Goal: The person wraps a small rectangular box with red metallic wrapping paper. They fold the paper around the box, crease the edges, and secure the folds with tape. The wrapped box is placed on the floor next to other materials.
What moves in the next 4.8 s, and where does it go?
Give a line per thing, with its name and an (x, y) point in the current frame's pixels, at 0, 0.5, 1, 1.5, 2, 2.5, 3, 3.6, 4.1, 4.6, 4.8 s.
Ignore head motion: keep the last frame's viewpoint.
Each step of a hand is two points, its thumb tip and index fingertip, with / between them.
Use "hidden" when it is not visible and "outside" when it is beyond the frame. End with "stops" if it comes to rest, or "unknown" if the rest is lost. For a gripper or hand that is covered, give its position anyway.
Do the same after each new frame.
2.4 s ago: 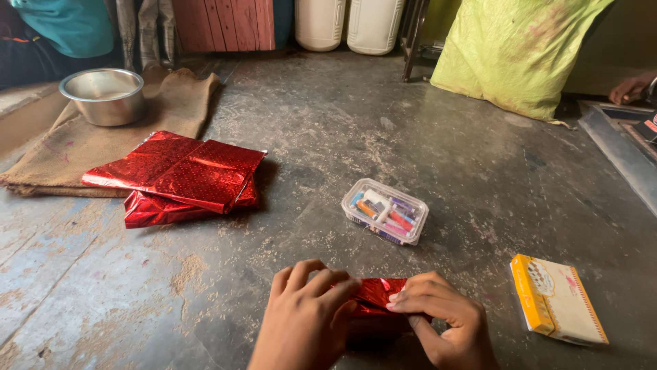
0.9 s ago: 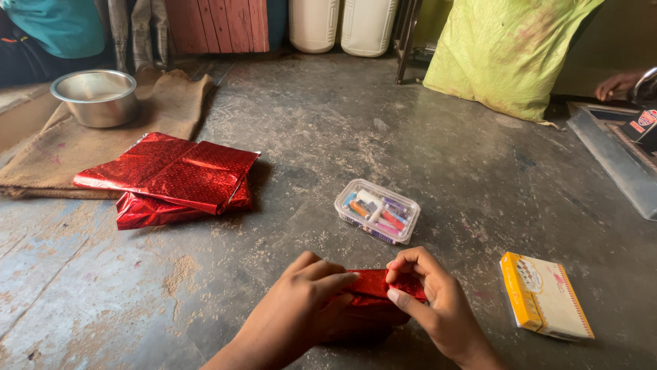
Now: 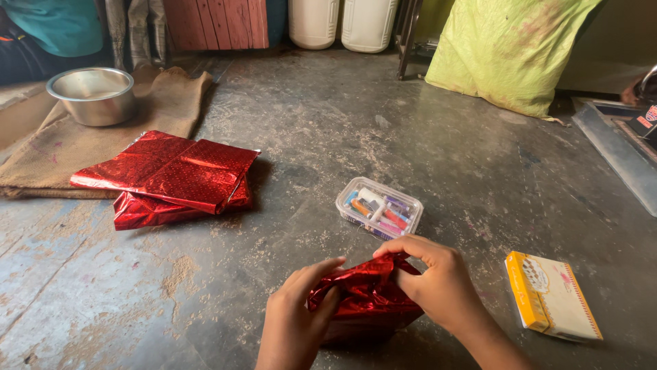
left hand: (334, 291)/(339, 260) (339, 282)/(333, 257) (337, 277)/(338, 260) (335, 277)/(335, 261) (335, 278)/(336, 262) (334, 278)/(335, 262) (343, 283)/(344, 262) (359, 284)/(359, 248) (359, 296)/(357, 261) (359, 301)/(355, 260) (359, 301)/(356, 258)
right hand: (384, 272)/(379, 254) (395, 237)/(390, 231) (382, 259)/(377, 239) (396, 247)/(382, 226) (371, 254)/(376, 245) (376, 285)/(369, 241) (361, 293)/(359, 257) (371, 293)/(356, 262) (366, 295)/(362, 254) (374, 298)/(361, 253) (361, 295)/(359, 261)

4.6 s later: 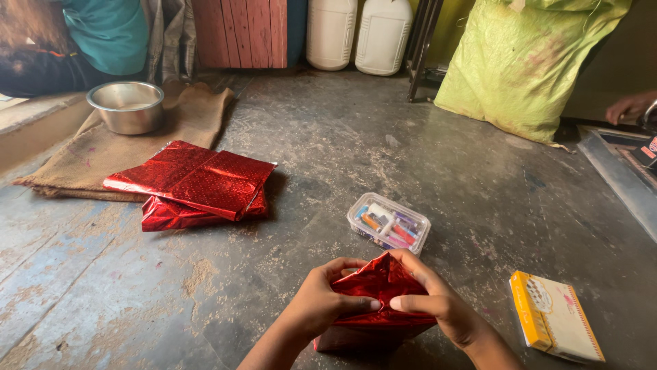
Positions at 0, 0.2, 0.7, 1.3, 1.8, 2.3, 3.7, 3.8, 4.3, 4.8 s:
left hand: (373, 305)/(369, 268) (373, 306)/(370, 265) (377, 284)/(386, 266) (387, 284)/(396, 274) (389, 280)/(392, 243) (374, 289)/(383, 285) (361, 301)/(360, 295) (359, 306)/(360, 299) (356, 312)/(360, 302) (370, 317)/(368, 296)
right hand: (388, 301)/(375, 260) (375, 299)/(373, 268) (380, 299)/(374, 282) (377, 296)/(372, 280) (378, 296)/(371, 279) (379, 296)/(374, 283) (404, 302)/(390, 289) (405, 308)/(391, 296) (404, 322)/(391, 304) (398, 314)/(391, 302)

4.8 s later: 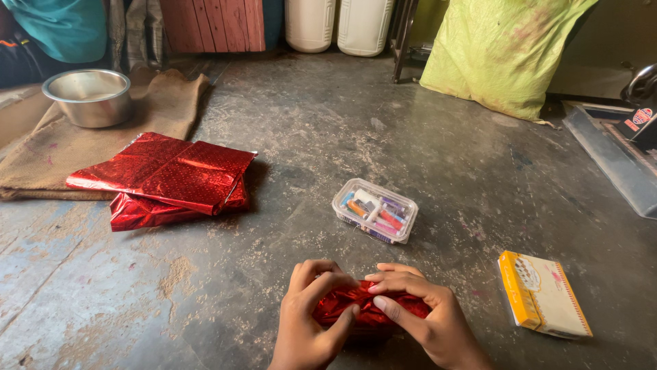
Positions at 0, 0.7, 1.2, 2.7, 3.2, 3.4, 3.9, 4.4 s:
box wrapped in red metallic paper: (368, 309) (366, 304) (366, 309) (355, 301) (354, 299) (357, 302) (367, 296) (366, 290)
left hand: (353, 311)/(350, 289) (351, 303)/(354, 295) (352, 323)/(350, 305) (338, 330)/(353, 293) (345, 337)/(357, 291) (352, 323)/(364, 284) (347, 323)/(361, 296) (347, 312)/(362, 275)
right hand: (383, 305)/(375, 293) (387, 297)/(387, 288) (383, 318)/(382, 306) (381, 288)/(381, 268) (382, 287)/(375, 274) (387, 295)/(380, 283) (402, 293)/(394, 282) (381, 293)/(386, 279)

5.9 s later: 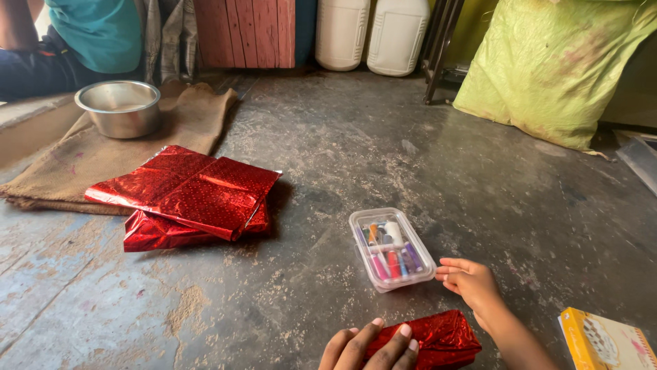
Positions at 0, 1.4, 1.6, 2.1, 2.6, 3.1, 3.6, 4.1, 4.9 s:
clear plastic container of thread spools: (391, 249) (374, 258) (370, 264) (369, 265) (370, 264) (370, 264) (368, 265) (366, 271) (379, 273)
left hand: (405, 356)/(412, 348) (407, 358)/(416, 348) (410, 359)/(416, 349) (418, 357)/(410, 340) (415, 353)/(408, 340) (415, 356)/(411, 342) (417, 356)/(412, 343) (414, 360)/(419, 347) (416, 355)/(409, 342)
right hand: (449, 274)/(443, 262) (394, 288)/(391, 269) (389, 285)/(386, 269) (408, 241)/(408, 236) (414, 243)/(412, 236) (442, 266)/(433, 252) (394, 299)/(393, 284) (391, 298)/(390, 289) (398, 268)/(398, 257)

